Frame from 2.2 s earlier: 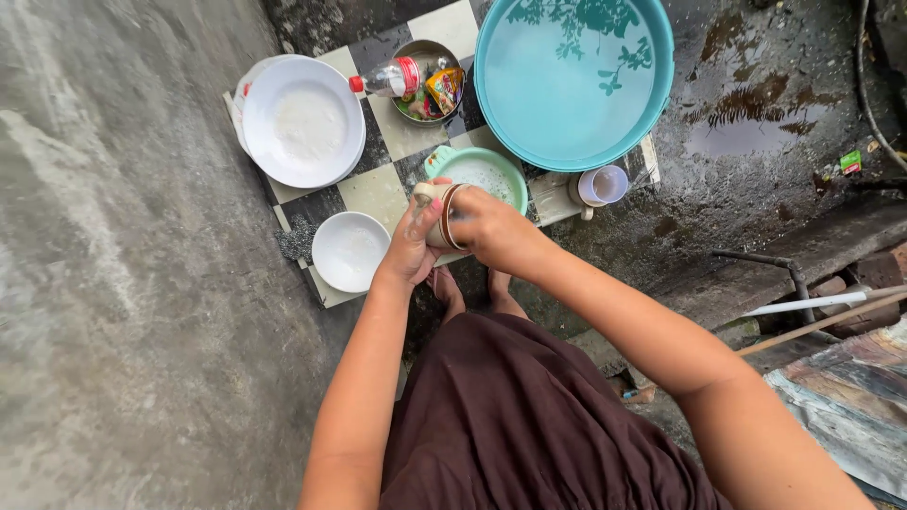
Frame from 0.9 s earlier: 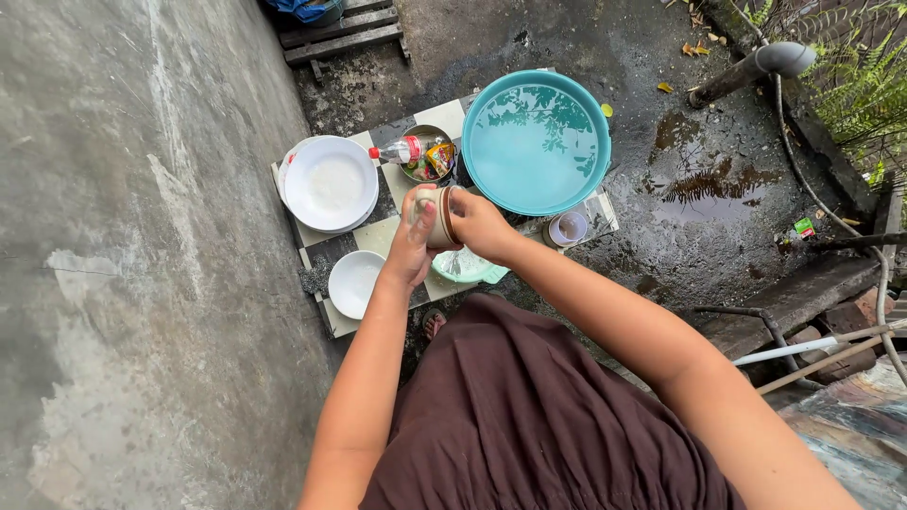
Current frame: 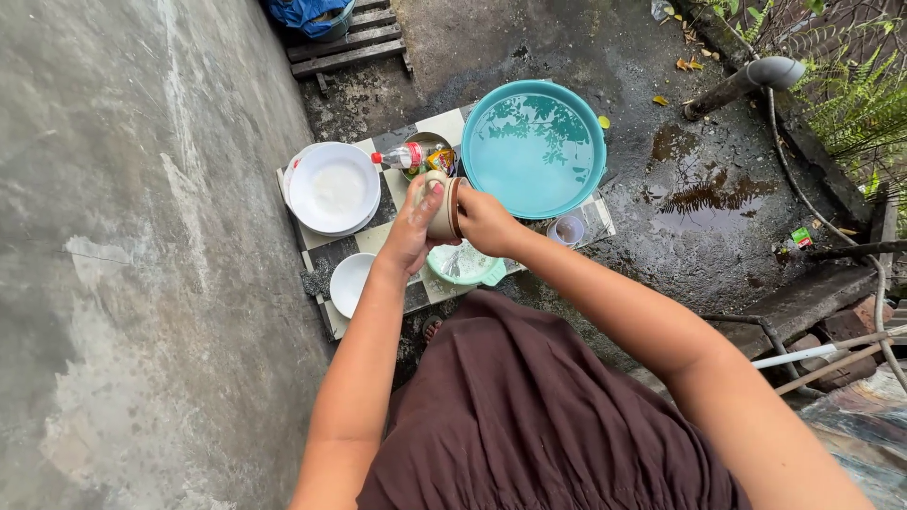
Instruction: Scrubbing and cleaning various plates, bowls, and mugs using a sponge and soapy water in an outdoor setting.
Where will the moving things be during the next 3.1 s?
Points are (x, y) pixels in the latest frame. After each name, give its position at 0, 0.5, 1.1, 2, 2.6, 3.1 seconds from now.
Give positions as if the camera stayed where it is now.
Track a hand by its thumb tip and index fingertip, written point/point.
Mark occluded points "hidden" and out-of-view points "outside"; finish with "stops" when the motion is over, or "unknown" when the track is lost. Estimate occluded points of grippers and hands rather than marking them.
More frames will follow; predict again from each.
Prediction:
worn soapy sponge: hidden (474, 199) (467, 189) (482, 179) (477, 171) (475, 176)
left hand: (435, 190)/(440, 176) (430, 191)/(429, 175) (425, 187)/(420, 174) (462, 196)/(424, 179) (417, 182)/(435, 184) (426, 200)/(451, 194)
right hand: (447, 211)/(440, 205) (478, 194)/(459, 186) (492, 176)/(466, 173) (467, 159)/(454, 177) (456, 160)/(455, 185) (454, 173)/(455, 193)

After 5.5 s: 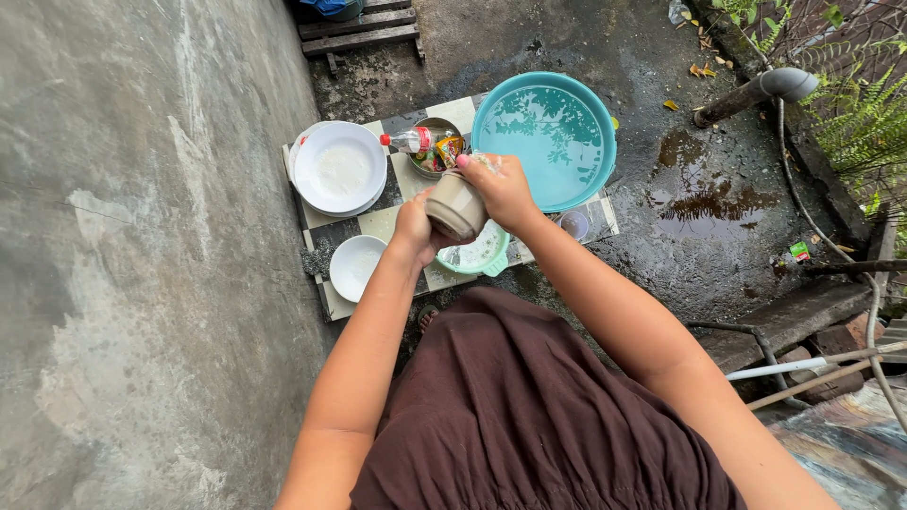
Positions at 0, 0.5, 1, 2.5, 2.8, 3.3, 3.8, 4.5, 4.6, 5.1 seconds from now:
beige ceramic mug with brown rim: hidden (456, 206) (495, 198) (457, 175) (459, 176) (480, 203) (492, 180) (488, 185) (486, 182) (462, 155)
worn soapy sponge: hidden (485, 165) (469, 173) (501, 179) (486, 179) (460, 178) (455, 167) (517, 172) (517, 171) (491, 201)

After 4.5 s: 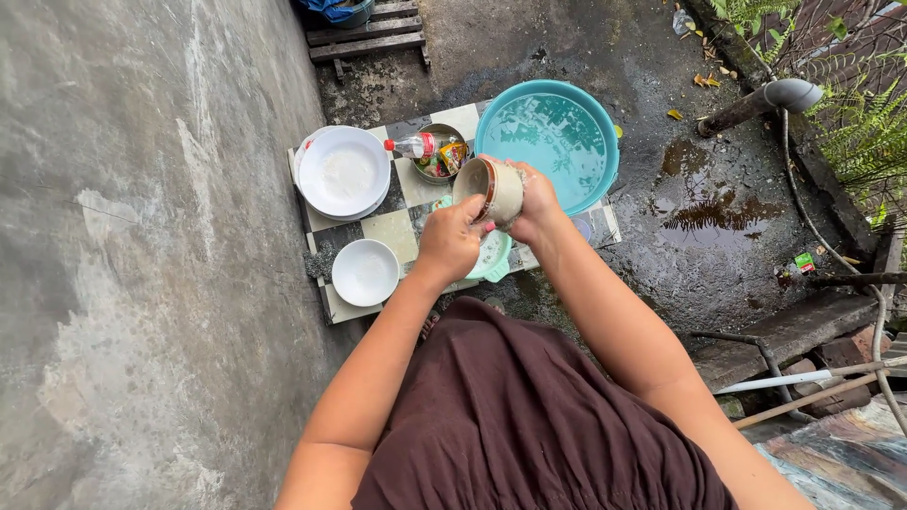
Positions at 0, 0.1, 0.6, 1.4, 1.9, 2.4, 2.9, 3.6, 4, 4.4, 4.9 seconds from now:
beige ceramic mug with brown rim: (489, 190) (487, 186) (464, 160) (454, 173) (452, 207) (458, 202) (455, 199) (456, 192) (448, 195) (451, 228) (460, 233)
worn soapy sponge: (519, 177) (518, 176) (492, 205) (496, 185) (480, 204) (493, 191) (480, 201) (485, 188) (477, 200) (483, 229) (488, 229)
left hand: (481, 223)/(485, 208) (476, 218)/(481, 203) (486, 193)/(485, 182) (429, 185)/(442, 173) (414, 188)/(439, 184) (420, 194)/(446, 184) (427, 183)/(444, 169) (417, 180)/(448, 173) (413, 189)/(443, 178) (453, 230)/(460, 197) (471, 230)/(476, 195)
right hand: (510, 161)/(486, 159) (512, 164)/(493, 162) (499, 172)/(480, 174) (511, 169)/(492, 172) (479, 162)/(460, 180) (499, 164)/(483, 170) (490, 168)/(468, 173) (492, 156)/(473, 163) (484, 160)/(462, 169) (462, 175)/(450, 195) (470, 182)/(453, 198)

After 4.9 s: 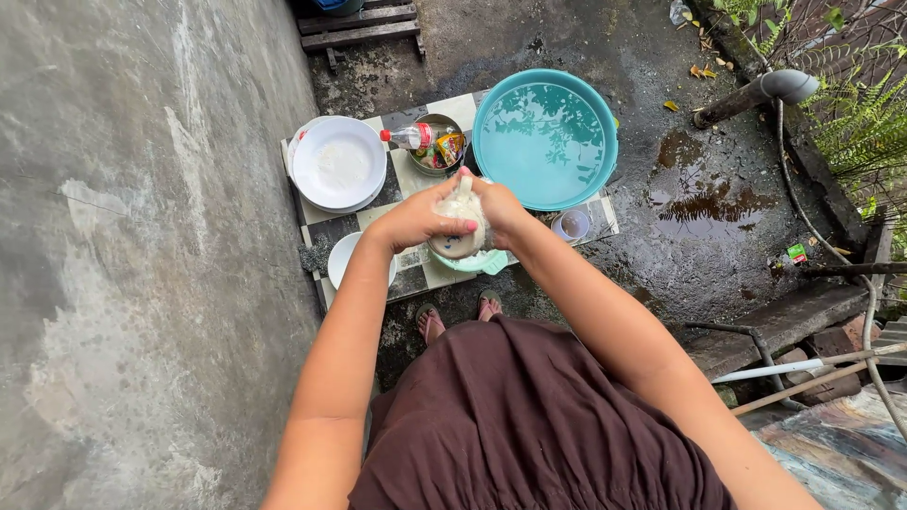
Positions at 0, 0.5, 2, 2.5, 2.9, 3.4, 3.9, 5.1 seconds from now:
beige ceramic mug with brown rim: (458, 224) (457, 199) (606, 217) (596, 210) stops
worn soapy sponge: (486, 220) (497, 218) (628, 219) (619, 209) (609, 210) (491, 208) (468, 220) (452, 199)
translucent lilac plastic cup: (572, 224) (572, 224) (572, 224) (576, 221) (572, 214) (455, 250) (433, 249) (415, 211)
left hand: (469, 220)/(474, 185) (427, 172)/(465, 178) (584, 224)/(583, 202) (587, 229)/(585, 191) (591, 219)/(586, 179) (457, 213)/(458, 220) (419, 221)/(436, 233) (363, 185)/(397, 183)
right hand: (468, 171)/(450, 188) (485, 187)/(466, 187) (602, 227)/(608, 223) (609, 217)/(608, 200) (592, 211)/(595, 198) (486, 208)/(489, 203) (471, 236)/(465, 218) (437, 213)/(433, 200)

